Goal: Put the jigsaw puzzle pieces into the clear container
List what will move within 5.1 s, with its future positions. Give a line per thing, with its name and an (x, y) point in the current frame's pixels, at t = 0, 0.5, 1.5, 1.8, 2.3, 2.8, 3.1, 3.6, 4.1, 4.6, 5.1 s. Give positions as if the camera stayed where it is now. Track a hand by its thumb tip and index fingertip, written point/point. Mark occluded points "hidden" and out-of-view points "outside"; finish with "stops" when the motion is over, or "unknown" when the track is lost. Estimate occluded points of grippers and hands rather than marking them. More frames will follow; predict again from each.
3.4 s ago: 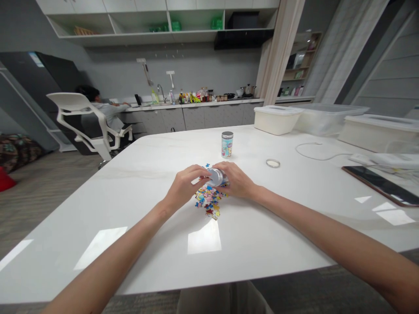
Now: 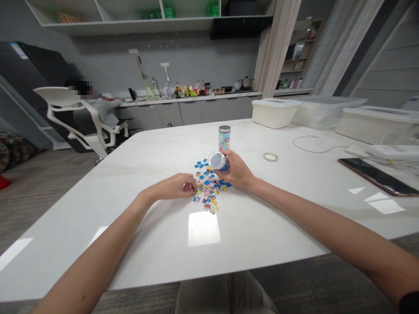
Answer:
clear container with blue label: (219, 162) (226, 160) (226, 160) (225, 161) (218, 165) (212, 172) (225, 159) stops
yellow jigsaw piece: hidden hidden (195, 193) (195, 197) (196, 170) (209, 175) hidden hidden hidden hidden hidden
small jigsaw piece: hidden hidden hidden hidden hidden hidden (194, 200) (196, 199) (199, 187) (196, 175) (197, 175)
left hand: (194, 193)/(196, 194) (192, 192)/(196, 194) (188, 195)/(193, 194) (188, 200)/(192, 195) (193, 170)/(193, 173) (201, 172)/(208, 171) (194, 178)/(194, 180) (194, 202)/(196, 201) (195, 190)/(196, 192) (195, 178)/(198, 175) (194, 179)/(199, 176)
right hand: (215, 171)/(217, 155) (220, 160)/(226, 149) (219, 162)/(225, 151) (219, 162)/(225, 151) (216, 173)/(216, 155) (212, 180)/(207, 162) (218, 163)/(224, 148) (220, 159)/(226, 149) (223, 163)/(227, 154) stops

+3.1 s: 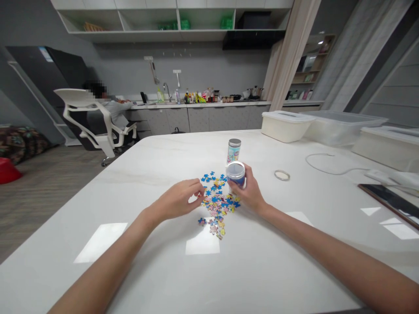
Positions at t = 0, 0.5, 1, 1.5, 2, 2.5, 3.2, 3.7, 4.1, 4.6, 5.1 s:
clear container with blue label: (236, 177) (236, 177) (238, 174) (237, 174) (236, 173) (234, 174) (221, 193) (227, 182) (236, 174) (235, 174) (223, 185)
small jigsaw piece: (202, 222) (204, 221) (208, 208) (205, 193) (206, 193) (211, 191) (216, 193) hidden hidden hidden hidden
small jigsaw piece: hidden hidden hidden hidden hidden hidden hidden hidden (201, 202) (201, 204) (209, 185)
left hand: (203, 197)/(203, 199) (201, 223)/(202, 221) (203, 209)/(204, 211) (202, 194)/(206, 191) (201, 195)/(207, 193) (209, 192)/(210, 193) (213, 193)/(216, 193) (200, 185)/(202, 183) (198, 205)/(198, 205) (197, 208)/(197, 209) (208, 185)/(206, 187)
right hand: (228, 181)/(235, 165) (230, 176)/(236, 165) (233, 180)/(237, 170) (231, 179)/(236, 170) (230, 179)/(236, 169) (229, 182)/(233, 169) (223, 198)/(216, 182) (224, 191)/(225, 172) (230, 178)/(236, 170) (229, 179)/(235, 168) (223, 193)/(220, 175)

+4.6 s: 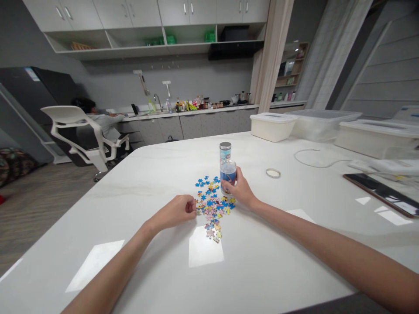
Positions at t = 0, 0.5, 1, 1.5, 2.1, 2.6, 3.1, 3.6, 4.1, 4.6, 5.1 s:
clear container with blue label: (228, 176) (216, 188) (214, 196) (225, 178) (225, 178) (221, 180) (213, 195) (227, 177) (230, 173) (230, 174) (218, 184)
small jigsaw piece: (196, 209) (202, 189) (209, 199) hidden hidden hidden hidden hidden hidden hidden hidden
small jigsaw piece: hidden hidden hidden hidden (200, 208) (199, 192) (209, 190) hidden hidden hidden hidden
small jigsaw piece: hidden hidden hidden hidden hidden hidden hidden (196, 201) (196, 203) (197, 202) (199, 187)
left hand: (193, 214)/(193, 215) (200, 189)/(199, 191) (205, 197)/(208, 200) (195, 205)/(195, 205) (198, 210)/(200, 211) (197, 193)/(196, 196) (203, 196)/(210, 196) (190, 195)/(193, 196) (194, 204)/(196, 205) (193, 206)/(195, 205) (196, 189)/(200, 192)
right hand: (222, 181)/(227, 170) (218, 196)/(213, 178) (217, 204)/(207, 186) (219, 184)/(224, 171) (219, 184)/(224, 171) (216, 190)/(219, 173) (215, 203)/(208, 186) (220, 182)/(225, 174) (224, 178)/(230, 174) (225, 180)/(230, 174) (221, 195)/(217, 176)

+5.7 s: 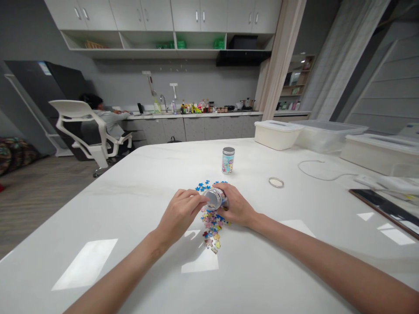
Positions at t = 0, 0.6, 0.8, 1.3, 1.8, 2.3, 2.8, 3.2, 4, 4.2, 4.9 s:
clear container with blue label: (216, 199) (228, 181) (229, 180) (229, 181) (229, 181) (229, 182) (226, 183) (216, 197) (227, 182) (229, 181) (230, 181)
small jigsaw piece: hidden hidden hidden (206, 226) (203, 230) (202, 227) (199, 209) (205, 198) hidden hidden hidden
red jigsaw piece: hidden hidden hidden hidden hidden (204, 237) (204, 237) (204, 237) (204, 237) (205, 230) (207, 226)
left hand: (204, 201)/(207, 201) (197, 199)/(204, 199) (209, 228)/(205, 225) (207, 235)/(206, 230) (203, 235)/(202, 231) (198, 229)/(201, 231) (199, 210)/(200, 214) (203, 198)/(203, 201) (206, 222)/(202, 222) (207, 238)/(203, 235) (204, 227)/(204, 227)
right hand: (220, 207)/(213, 189) (222, 189)/(228, 182) (224, 187)/(230, 181) (223, 188)/(230, 181) (223, 188)/(230, 181) (223, 187)/(230, 181) (220, 192)/(226, 183) (219, 206)/(213, 189) (221, 190)/(227, 182) (222, 188)/(230, 182) (240, 177)/(247, 165)

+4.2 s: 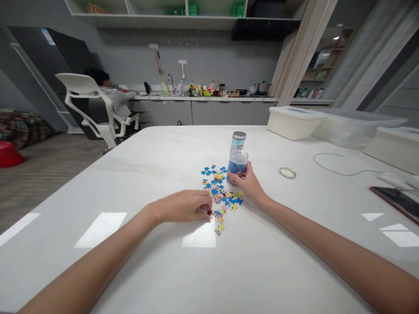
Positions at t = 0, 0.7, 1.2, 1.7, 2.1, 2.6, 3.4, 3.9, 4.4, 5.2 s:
red jigsaw piece: (209, 213) (212, 209) (215, 191) (245, 154) (243, 152) hidden hidden hidden hidden hidden
small jigsaw piece: hidden hidden hidden hidden hidden hidden (213, 195) (212, 194) (218, 171) hidden
left hand: (210, 220)/(207, 217) (208, 210)/(208, 210) (217, 190)/(211, 193) (220, 190)/(220, 176) (241, 175)/(235, 162) (233, 184)/(231, 161) (212, 199)/(216, 203) (212, 198)/(214, 202) (214, 171)/(219, 174) (209, 200)/(207, 199)
right hand: (229, 173)/(237, 168) (250, 163)/(259, 151) (215, 193)/(213, 191) (246, 156)/(240, 154) (245, 153)/(240, 150) (228, 171)/(233, 155) (234, 169)/(240, 158) (234, 169)/(240, 159) (226, 181)/(229, 164) (233, 170)/(238, 159)

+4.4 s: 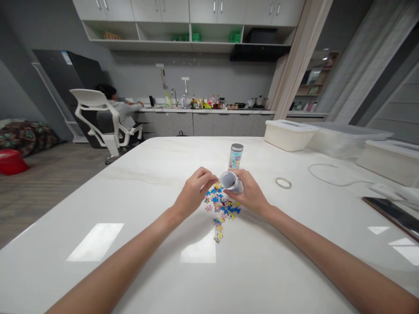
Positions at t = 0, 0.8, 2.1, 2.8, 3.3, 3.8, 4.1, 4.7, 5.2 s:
clear container with blue label: (231, 182) (239, 178) (237, 178) (235, 179) (231, 183) (238, 180) (238, 180) (229, 184) (233, 180)
small jigsaw piece: hidden hidden hidden hidden hidden (207, 200) (205, 203) (220, 178) hidden
left hand: (214, 181)/(218, 183) (209, 208)/(207, 207) (203, 183)/(207, 183) (211, 184)/(209, 185) (214, 181)/(219, 180) (206, 201)/(206, 204) (203, 205)/(203, 202) (215, 179)/(222, 181) (212, 182)/(215, 181)
right hand: (225, 190)/(227, 174) (231, 180)/(236, 169) (229, 182)/(233, 169) (227, 184)/(232, 171) (223, 192)/(226, 175) (232, 178)/(237, 170) (231, 179)/(236, 171) (222, 193)/(224, 178) (226, 186)/(229, 173)

